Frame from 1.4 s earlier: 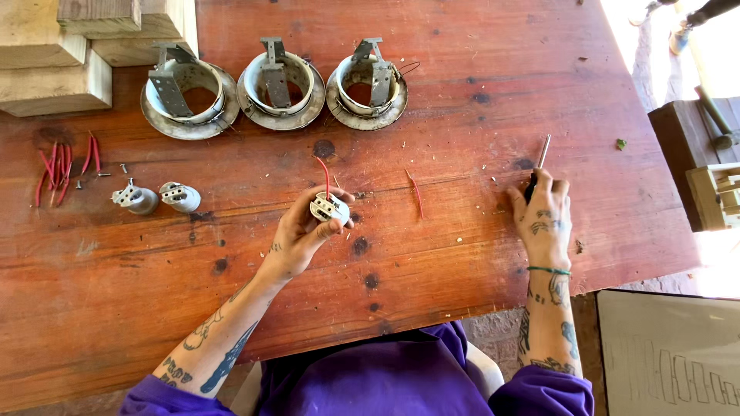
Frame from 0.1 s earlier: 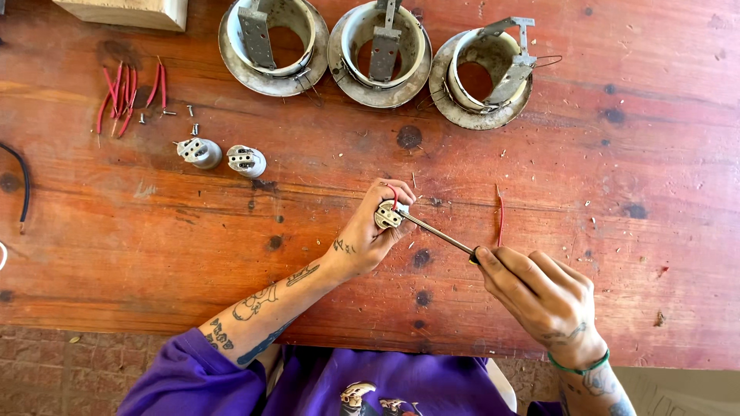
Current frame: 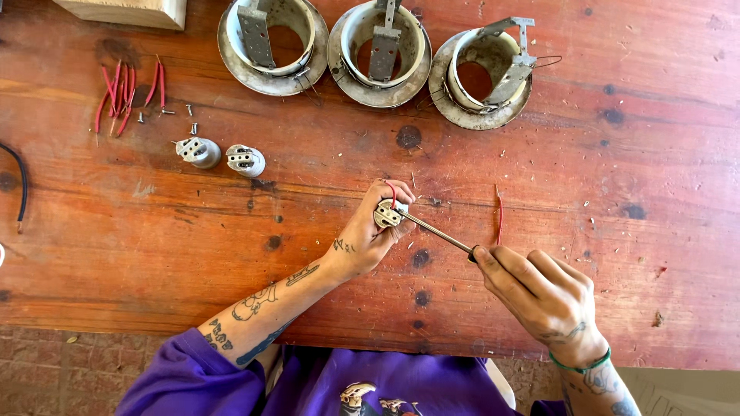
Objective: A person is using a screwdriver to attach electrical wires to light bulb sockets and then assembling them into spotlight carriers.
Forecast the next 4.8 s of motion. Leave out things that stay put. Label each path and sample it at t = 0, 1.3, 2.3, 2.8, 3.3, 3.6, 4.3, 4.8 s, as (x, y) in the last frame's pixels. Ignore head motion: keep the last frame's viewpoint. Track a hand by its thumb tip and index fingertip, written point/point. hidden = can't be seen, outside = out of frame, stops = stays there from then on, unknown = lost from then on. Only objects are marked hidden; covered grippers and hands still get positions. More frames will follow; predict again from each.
white ceramic bulb socket: (390, 214) (393, 223) (393, 219) (396, 219) (394, 224) (393, 224) (393, 226) (394, 231)
left hand: (412, 222)/(407, 203) (414, 231)/(411, 216) (416, 226)/(410, 212) (416, 229)/(413, 214) (415, 229)/(410, 213) (416, 233)/(411, 214) (417, 233)/(414, 217) (409, 229)/(411, 220)
right hand: (486, 261)/(481, 253) (474, 277)/(485, 255) (480, 262)/(481, 241) (481, 263)/(474, 257) (481, 264)/(479, 260) (478, 279)/(487, 260) (479, 267)/(492, 254) (477, 269)/(487, 253)

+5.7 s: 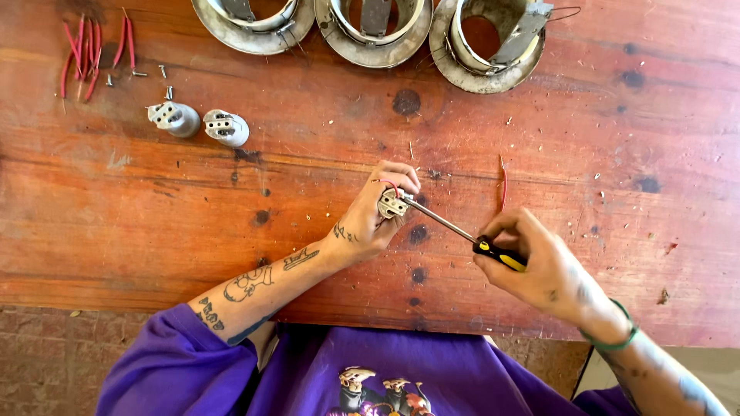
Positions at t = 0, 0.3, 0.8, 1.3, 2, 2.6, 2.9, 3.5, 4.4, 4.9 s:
black and yellow screwdriver: (475, 242) (478, 239) (483, 243) (481, 243) (487, 260) (477, 252) (477, 249) (480, 256) (471, 256) (473, 261)
left hand: (418, 210)/(414, 195) (422, 217)/(415, 194) (419, 215)/(415, 194) (416, 213)/(416, 196) (418, 223)/(415, 206) (417, 220)/(411, 202) (417, 217)/(415, 199) (416, 219)/(409, 203) (400, 213)/(412, 200) (407, 217)/(411, 200)
right hand: (478, 271)/(485, 241) (488, 251)/(494, 227) (499, 245)/(496, 239) (480, 255)/(496, 239) (497, 283)/(499, 254) (491, 262)/(481, 259) (489, 266)/(477, 261) (499, 262)/(479, 268) (483, 264)/(475, 255) (483, 281)/(487, 255)

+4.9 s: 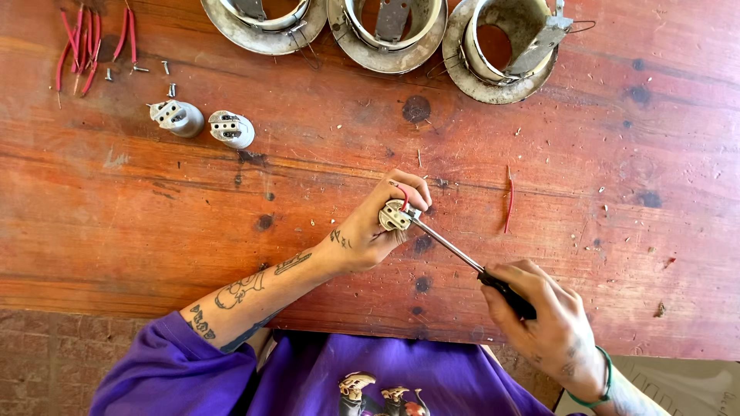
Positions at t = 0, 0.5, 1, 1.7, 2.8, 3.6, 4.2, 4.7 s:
white ceramic bulb socket: (397, 215) (398, 214) (398, 223) (402, 216) (407, 191) (396, 203) (409, 216) (413, 222)
black and yellow screwdriver: (480, 270) (487, 264) (474, 276) (488, 263) (581, 199) (561, 196) stops
short red wire: (511, 200) (511, 200) (511, 200) (511, 200) (511, 200) (498, 202) (476, 228) (477, 254)
left hand: (415, 225)/(421, 209) (424, 228)/(425, 206) (416, 217)/(425, 213) (426, 228)/(423, 208) (418, 214)/(428, 174) (426, 214)/(400, 187) (429, 224)/(428, 192) (433, 227)/(433, 198)
right hand: (489, 292)/(494, 266) (496, 275)/(481, 272) (489, 269)/(483, 287) (497, 287)/(493, 270) (575, 213)/(587, 201) (494, 220)/(497, 206) (458, 286)/(468, 235) (503, 286)/(480, 262)

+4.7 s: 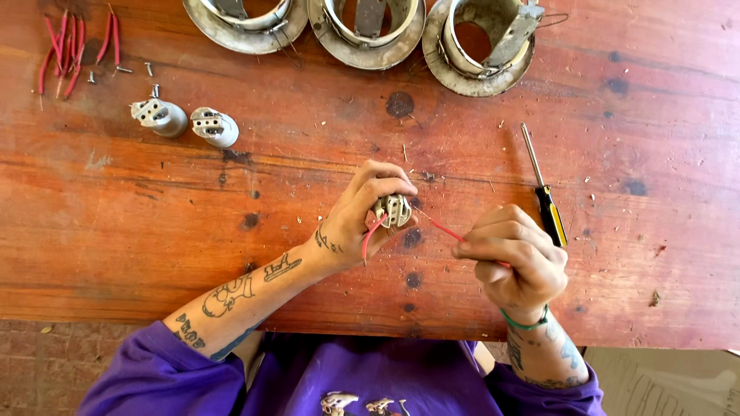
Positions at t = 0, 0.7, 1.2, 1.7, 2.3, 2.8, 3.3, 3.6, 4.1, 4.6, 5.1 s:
white ceramic bulb socket: (393, 210) (398, 214) (398, 216) (398, 218) (379, 178) stops
short red wire: (458, 238) (460, 240) (459, 243) (448, 244) (504, 242) (514, 256) (505, 252) (495, 241) (504, 243) (490, 240) (512, 212)
left hand: (415, 216)/(413, 187) (418, 221)/(420, 194) (420, 225)/(420, 197) (420, 227)/(421, 198) (397, 205)/(396, 160) (408, 291)/(399, 284) (441, 261)/(439, 259) (443, 259)/(426, 269) (452, 262)/(436, 274) (464, 268)/(448, 276) (472, 252)/(457, 263)
right hand: (485, 269)/(462, 248) (478, 267)/(461, 245) (474, 269)/(457, 245) (457, 269)/(445, 245) (558, 255)/(517, 245) (561, 253)/(524, 250) (542, 256)/(506, 248) (490, 238)/(486, 232) (502, 245)/(491, 237) (496, 232)/(504, 218) (478, 224)/(473, 188)

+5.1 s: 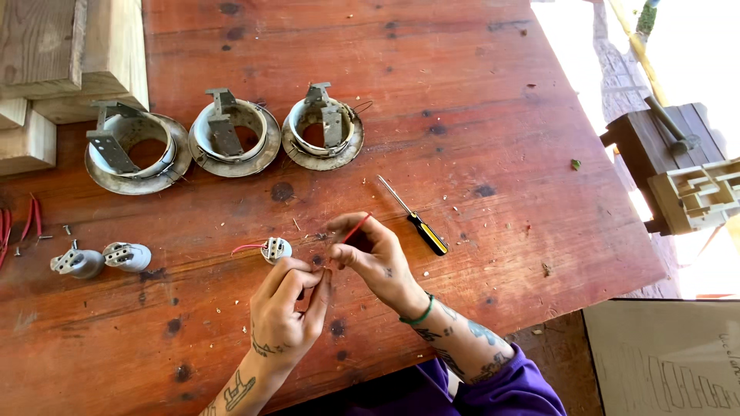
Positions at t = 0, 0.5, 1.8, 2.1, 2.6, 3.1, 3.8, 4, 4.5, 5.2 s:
white ceramic bulb socket: (276, 251) (276, 251) (279, 252) (294, 243) (283, 201) (270, 196) (278, 200) (278, 201) (275, 203) (284, 220)
short red wire: (349, 235) (343, 231) (366, 203) (363, 189) (352, 186) (341, 207) (325, 223) (322, 229) (333, 218) (274, 271)
left hand: (330, 273)/(322, 285) (326, 291)/(323, 297) (294, 277)/(268, 228) (309, 253)/(300, 229) (314, 212)/(285, 178) (294, 206)/(276, 176) (299, 204)/(280, 178) (294, 202)/(277, 178) (296, 209)/(281, 182) (291, 242)/(295, 182)
right hand: (329, 251)/(324, 228) (336, 251)/(325, 245) (358, 217)/(357, 216) (361, 200)/(356, 193) (347, 193)/(345, 183) (333, 205)/(332, 201) (317, 218)/(317, 209) (310, 220)/(308, 211) (310, 219)/(320, 213) (314, 242)/(308, 198)

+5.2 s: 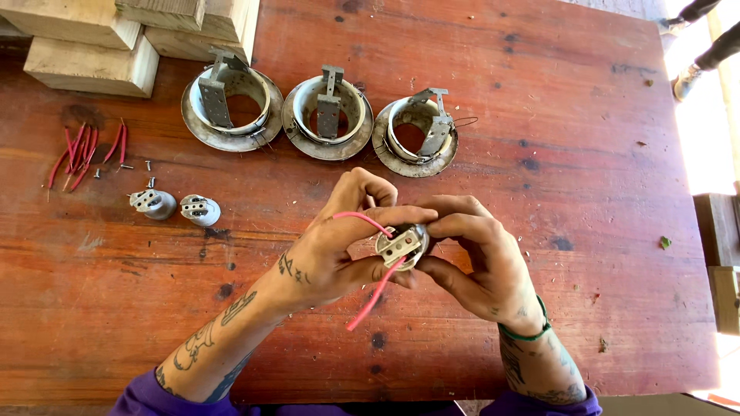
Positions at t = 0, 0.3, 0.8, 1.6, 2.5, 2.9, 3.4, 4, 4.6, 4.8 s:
white ceramic bulb socket: (402, 246) (405, 224) (367, 203) (348, 217) (348, 225) (349, 228) (350, 234) stops
black and yellow screwdriver: (475, 233) (478, 239) (483, 248) (431, 280) (422, 286) (420, 284) (418, 289) (424, 292) stops
short red wire: (376, 295) (362, 251) (317, 216) (318, 210) (318, 238) (318, 242) (323, 248) (338, 262) (321, 245) (326, 249)
left hand: (407, 274)/(426, 210) (421, 264)/(419, 190) (378, 222)/(382, 184) (366, 231)/(363, 211) (366, 236)/(363, 215) (365, 240)/(364, 219) (369, 242)/(363, 219) (371, 247)/(369, 226) (370, 243)/(365, 222) (374, 249)/(368, 227)
right hand: (416, 271)/(428, 227) (411, 249)/(440, 226) (462, 297)/(477, 255) (436, 293)/(443, 272) (434, 292)/(429, 278) (437, 288)/(425, 277) (426, 290)/(429, 276) (420, 296)/(429, 283) (427, 312)/(428, 284) (426, 299)/(425, 285)

